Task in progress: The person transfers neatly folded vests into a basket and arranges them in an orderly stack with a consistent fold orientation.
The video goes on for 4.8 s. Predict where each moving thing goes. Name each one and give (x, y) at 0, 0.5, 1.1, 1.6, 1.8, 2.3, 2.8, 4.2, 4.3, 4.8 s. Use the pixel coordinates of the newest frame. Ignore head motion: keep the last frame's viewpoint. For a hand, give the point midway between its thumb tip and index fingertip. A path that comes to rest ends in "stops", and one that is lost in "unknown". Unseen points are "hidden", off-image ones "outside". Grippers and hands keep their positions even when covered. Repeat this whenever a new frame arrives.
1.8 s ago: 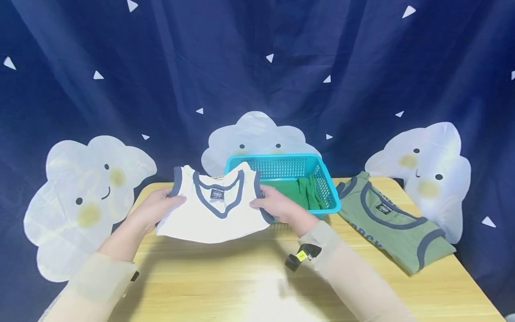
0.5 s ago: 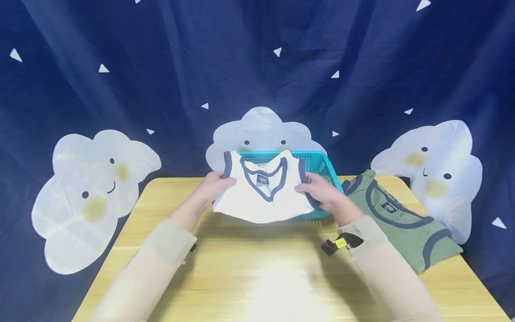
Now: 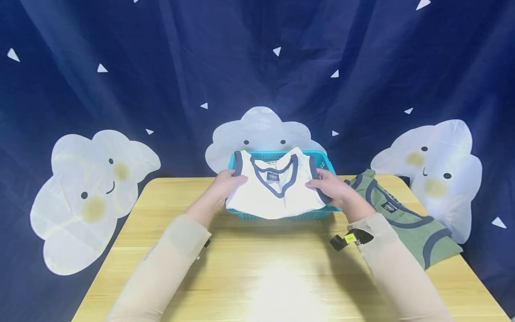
left hand: (243, 178) (247, 172) (246, 169) (244, 172) (244, 173) (249, 183) (249, 187) (247, 188) (247, 188) (246, 182)
right hand: (304, 179) (313, 173) (313, 170) (314, 174) (312, 177) (313, 183) (313, 186) (314, 188) stops

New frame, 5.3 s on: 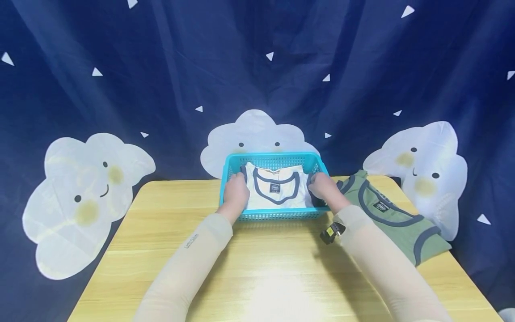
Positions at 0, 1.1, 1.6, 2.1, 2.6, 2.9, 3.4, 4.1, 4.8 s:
left hand: (241, 182) (244, 189) (246, 186) (260, 182) (281, 184) (293, 186) (310, 188) (342, 198) (359, 218)
right hand: (314, 186) (310, 186) (312, 186) (323, 184) (344, 187) (359, 189) (386, 193) (410, 209) (416, 228)

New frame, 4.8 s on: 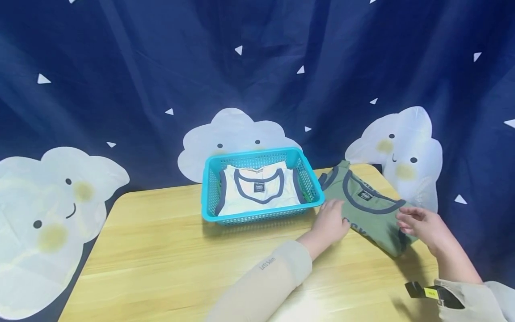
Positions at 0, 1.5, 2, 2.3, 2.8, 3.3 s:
left hand: (344, 210) (330, 207) unknown
right hand: (399, 214) (406, 247) stops

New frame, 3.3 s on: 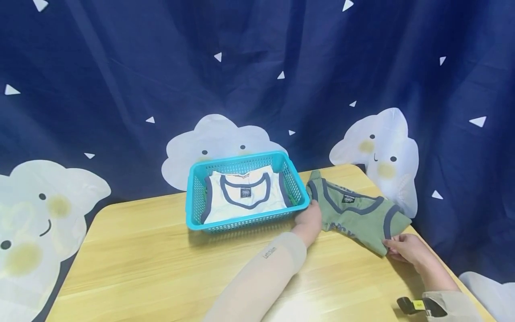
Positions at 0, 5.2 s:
olive green vest with navy trim: (356, 213) (349, 205)
left hand: (313, 208) (318, 191)

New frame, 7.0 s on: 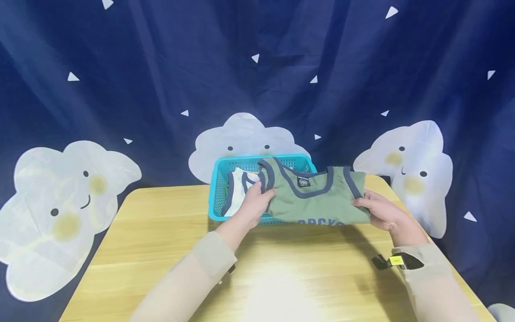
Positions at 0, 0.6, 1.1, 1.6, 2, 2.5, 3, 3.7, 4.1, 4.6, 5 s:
olive green vest with navy trim: (311, 197) (291, 195) (281, 192) (274, 190) (272, 189) (269, 191) stops
left hand: (267, 185) (255, 187) (244, 189) (237, 187) (234, 184) (230, 183) (230, 186) (229, 187) (228, 185) (228, 183) (232, 184)
right hand: (348, 201) (331, 194) (321, 191) (313, 186) (308, 185) (303, 185) (302, 185) (305, 185) (305, 186) (307, 184) (307, 180)

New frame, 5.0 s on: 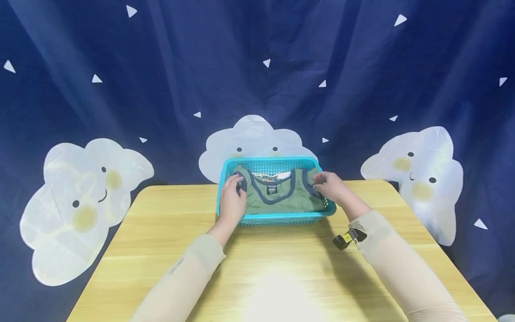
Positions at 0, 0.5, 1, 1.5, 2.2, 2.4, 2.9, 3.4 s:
left hand: (240, 184) (247, 188) (250, 192) (248, 194) (246, 199) (246, 201) (247, 204) unknown
right hand: (313, 183) (305, 185) (301, 195) stops

